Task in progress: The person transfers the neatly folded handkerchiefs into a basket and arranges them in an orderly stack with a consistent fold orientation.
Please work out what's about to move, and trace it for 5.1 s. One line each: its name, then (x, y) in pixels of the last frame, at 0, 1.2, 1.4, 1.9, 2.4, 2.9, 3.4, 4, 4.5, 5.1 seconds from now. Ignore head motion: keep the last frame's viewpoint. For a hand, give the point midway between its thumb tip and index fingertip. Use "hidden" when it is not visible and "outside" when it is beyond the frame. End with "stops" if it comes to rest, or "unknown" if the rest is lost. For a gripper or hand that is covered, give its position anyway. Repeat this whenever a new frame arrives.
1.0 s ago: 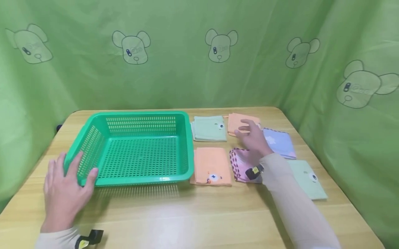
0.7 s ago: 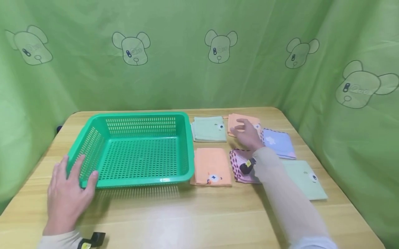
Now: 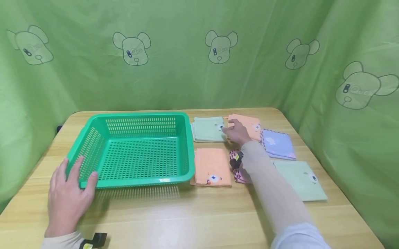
light green folded handkerchief: (209, 129) (207, 129) (207, 129) (208, 129) (208, 130) (207, 128) (208, 126) (209, 124) (209, 123) (209, 120)
right hand: (235, 125) (232, 127) (232, 127) (229, 129) (227, 128) (228, 124) (228, 121) (227, 118) (226, 115) (226, 113)

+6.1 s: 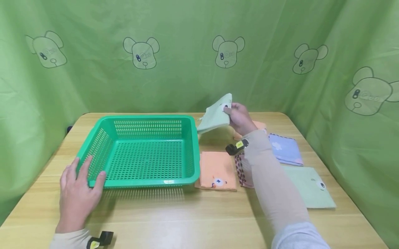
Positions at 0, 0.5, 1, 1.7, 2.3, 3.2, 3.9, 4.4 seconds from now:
light green folded handkerchief: (216, 116) (217, 112) (216, 108) (208, 108) (196, 113) (179, 121) (170, 125) (161, 133)
right hand: (234, 107) (234, 103) (234, 99) (228, 98) (214, 104) (198, 111) (188, 116) (178, 121)

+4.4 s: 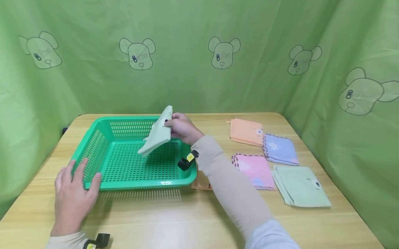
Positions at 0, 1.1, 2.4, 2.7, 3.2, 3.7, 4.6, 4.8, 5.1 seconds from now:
light green folded handkerchief: (158, 133) (144, 142) (148, 153) (150, 154) (150, 155) stops
right hand: (175, 121) (162, 130) (171, 143) (173, 145) (174, 145) (176, 141) (177, 142) (178, 141) (179, 138)

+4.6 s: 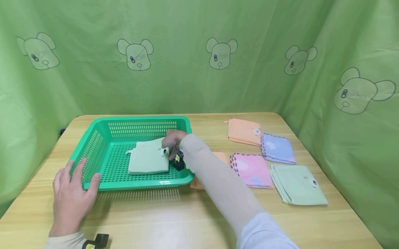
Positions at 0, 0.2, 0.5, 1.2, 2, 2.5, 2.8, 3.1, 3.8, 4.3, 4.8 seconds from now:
right hand: (176, 142) (176, 141) (177, 138) (176, 133) (192, 121) (205, 117) (213, 117) (224, 119) (242, 123) (252, 126) (260, 129)

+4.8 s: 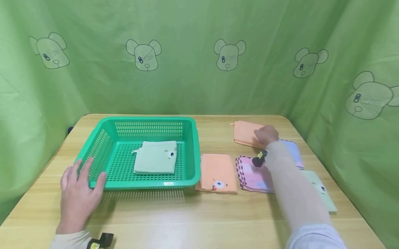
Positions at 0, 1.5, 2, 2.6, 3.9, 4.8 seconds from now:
orange folded handkerchief: (251, 134) (250, 135) (246, 135) (244, 135) (240, 132) (240, 128)
right hand: (267, 132) (270, 139) (268, 139) (266, 141) (262, 130) (257, 122)

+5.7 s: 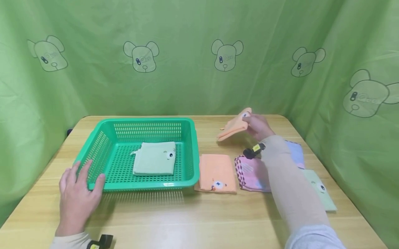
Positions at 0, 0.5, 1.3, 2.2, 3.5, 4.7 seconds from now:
orange folded handkerchief: (236, 125) (232, 123) (227, 119) (221, 115) (211, 112) (197, 112)
right hand: (249, 117) (248, 115) (245, 111) (238, 106) (230, 102) (216, 101)

